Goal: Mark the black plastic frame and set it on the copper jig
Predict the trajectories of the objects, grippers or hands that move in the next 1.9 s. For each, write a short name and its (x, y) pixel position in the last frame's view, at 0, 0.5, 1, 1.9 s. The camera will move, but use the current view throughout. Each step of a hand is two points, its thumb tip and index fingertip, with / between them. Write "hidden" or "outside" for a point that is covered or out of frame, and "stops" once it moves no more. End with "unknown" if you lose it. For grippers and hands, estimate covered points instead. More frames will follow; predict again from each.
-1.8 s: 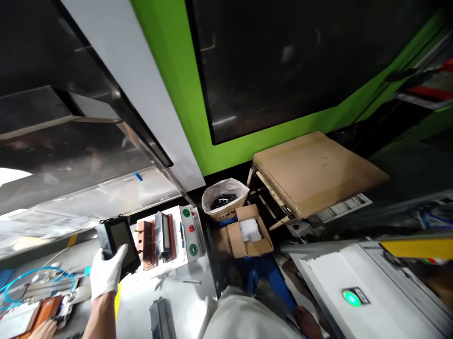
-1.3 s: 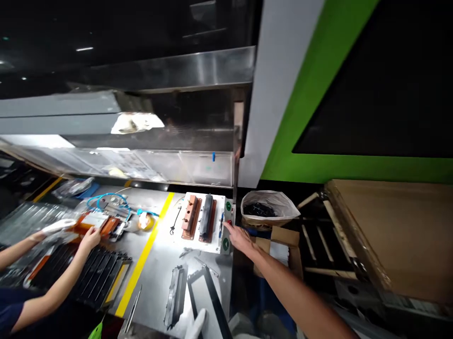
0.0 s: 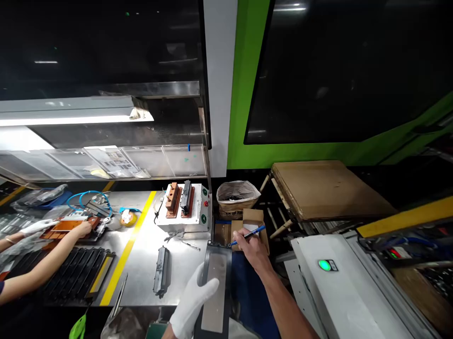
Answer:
black plastic frame: (214, 292) (215, 312) (210, 299) (200, 271)
blue marker pen: (247, 236) (245, 241) (253, 259) outside
left hand: (217, 276)/(216, 259) (221, 297)/(218, 271) (210, 285)/(210, 267) (199, 266)/(194, 251)
right hand: (235, 231)/(238, 243) (229, 240)/(232, 250) (235, 256)/(234, 261) (246, 327)/(244, 331)

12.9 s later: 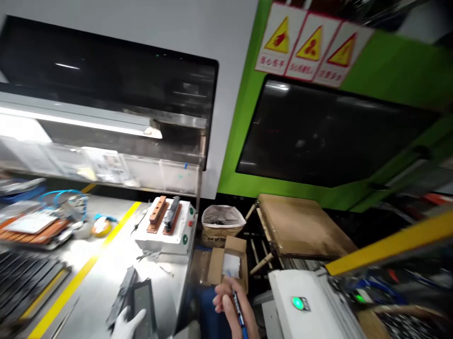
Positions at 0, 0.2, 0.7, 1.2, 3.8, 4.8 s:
black plastic frame: hidden (145, 298) (140, 286) (138, 287) (145, 245) (145, 245)
blue marker pen: (239, 311) (227, 307) (219, 267) (210, 253) (184, 212) hidden
right hand: (231, 299)/(226, 281) (221, 300)/(220, 275) (218, 259)/(215, 250) (209, 249)/(207, 241) (191, 214)/(189, 210) (183, 204)/(178, 203)

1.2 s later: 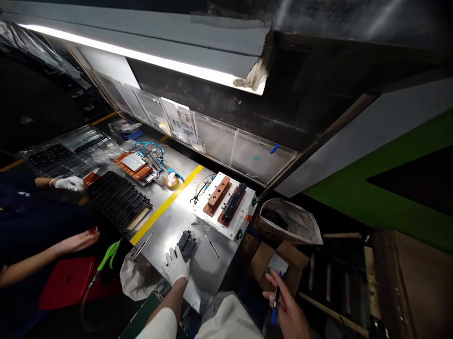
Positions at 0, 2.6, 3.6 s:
black plastic frame: (188, 249) (197, 233) (197, 233)
blue marker pen: (275, 301) (246, 209) hidden
left hand: (186, 257)/(176, 247) (237, 214)/(235, 206) (234, 201)/(237, 194)
right hand: (274, 293)/(271, 271) (255, 217)/(253, 208) (247, 197)/(241, 193)

